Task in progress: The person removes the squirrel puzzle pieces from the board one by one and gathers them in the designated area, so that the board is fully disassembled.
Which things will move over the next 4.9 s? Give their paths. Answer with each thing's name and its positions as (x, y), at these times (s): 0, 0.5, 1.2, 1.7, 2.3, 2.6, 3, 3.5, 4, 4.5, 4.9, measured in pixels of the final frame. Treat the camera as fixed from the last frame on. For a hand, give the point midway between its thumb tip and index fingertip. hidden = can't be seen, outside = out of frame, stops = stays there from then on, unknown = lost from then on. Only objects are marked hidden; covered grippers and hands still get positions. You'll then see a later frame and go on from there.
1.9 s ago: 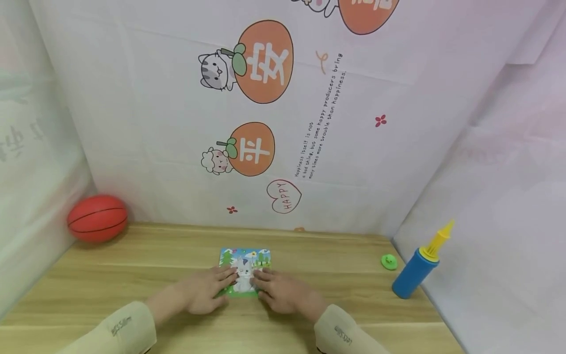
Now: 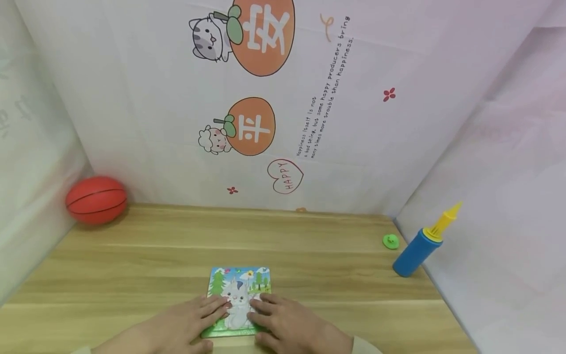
puzzle piece with small trees and flower: (259, 280) (257, 281) (255, 282) (257, 280) (255, 281) (254, 279) (256, 277) (294, 268) (343, 275) stops
left hand: (229, 326) (240, 304) (243, 300) unknown
right hand: (254, 327) (259, 290) (259, 287) (258, 286) (257, 286) (256, 285) (258, 277) (297, 265) (345, 270) stops

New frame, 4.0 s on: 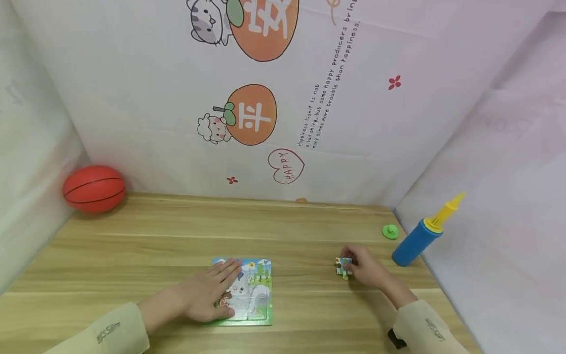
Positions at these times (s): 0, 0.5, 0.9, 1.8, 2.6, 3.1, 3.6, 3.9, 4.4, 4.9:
puzzle piece with blue sky and ear tip: (243, 268) (243, 268) (243, 268) (243, 268) (243, 268) (238, 266) (238, 269) (242, 263) (303, 253) (313, 269)
right hand: (346, 262) (348, 265) (345, 264) (244, 272) (246, 276) (244, 274) (243, 274) (251, 267) (310, 252) (321, 267)

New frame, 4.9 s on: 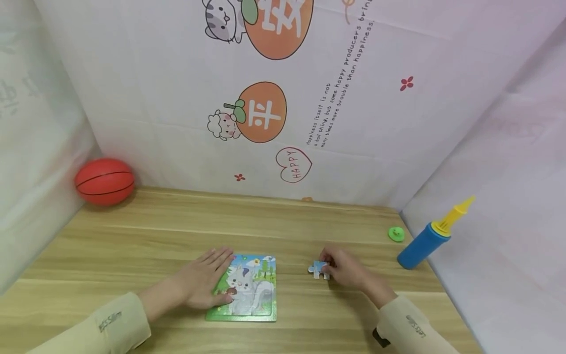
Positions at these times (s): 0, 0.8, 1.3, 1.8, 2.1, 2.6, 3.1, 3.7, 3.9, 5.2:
puzzle piece with green treetop and sky: hidden hidden hidden (224, 267) (224, 267) (226, 264) (226, 264) (228, 261) (251, 254) (285, 267)
right hand: (326, 267) (324, 267) (278, 255) (237, 277) (237, 280) (236, 275) (235, 273) (231, 261) (255, 251) (289, 262)

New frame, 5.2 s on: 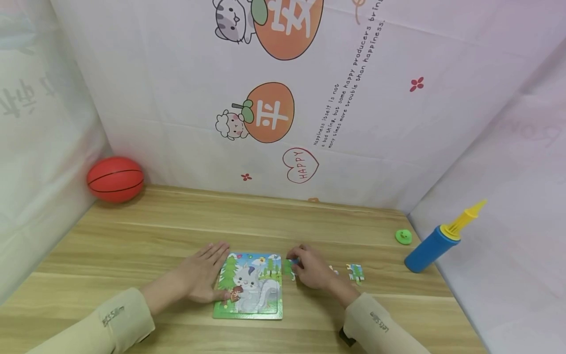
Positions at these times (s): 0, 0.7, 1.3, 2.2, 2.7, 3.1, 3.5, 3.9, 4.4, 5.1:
puzzle piece with white squirrel tail: (270, 286) hidden hidden (268, 285) (266, 283) (269, 277) (315, 271) (353, 290) (361, 301) (363, 300)
right hand: (295, 262) (266, 285) (264, 290) (260, 288) (264, 286) (268, 282) (318, 272) (358, 288) (366, 299) (355, 289)

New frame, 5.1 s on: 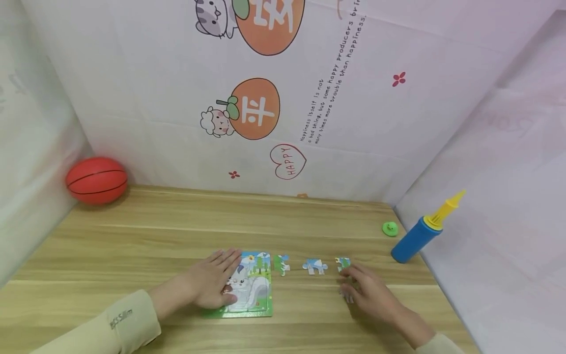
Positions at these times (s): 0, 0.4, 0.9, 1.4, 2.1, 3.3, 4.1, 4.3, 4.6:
puzzle piece with gray squirrel face: (241, 280) (241, 280) (241, 280) (236, 280) (236, 279) (320, 283) (321, 295) stops
left hand: (245, 279) (242, 276) (232, 277) stops
right hand: (344, 282) (286, 276) (240, 281) (239, 284) (236, 282) (322, 276) (323, 288) (323, 288) (320, 284)

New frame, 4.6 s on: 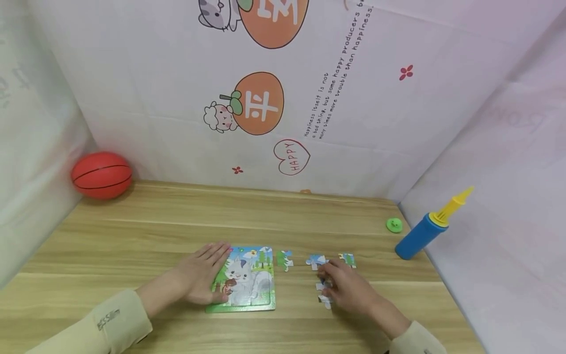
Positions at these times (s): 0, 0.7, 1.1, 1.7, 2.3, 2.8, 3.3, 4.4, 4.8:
puzzle piece with green foliage and acorn: (222, 277) (222, 277) (222, 277) (221, 278) (261, 259) (285, 285) (285, 290) hidden hidden
left hand: (235, 274) (229, 269) (227, 273) (227, 273) (227, 273) (227, 273) (227, 274) (247, 272) (249, 275)
right hand: (323, 280) (234, 276) (228, 283) (227, 282) (265, 259) (289, 282) (289, 287) (265, 286) (263, 292)

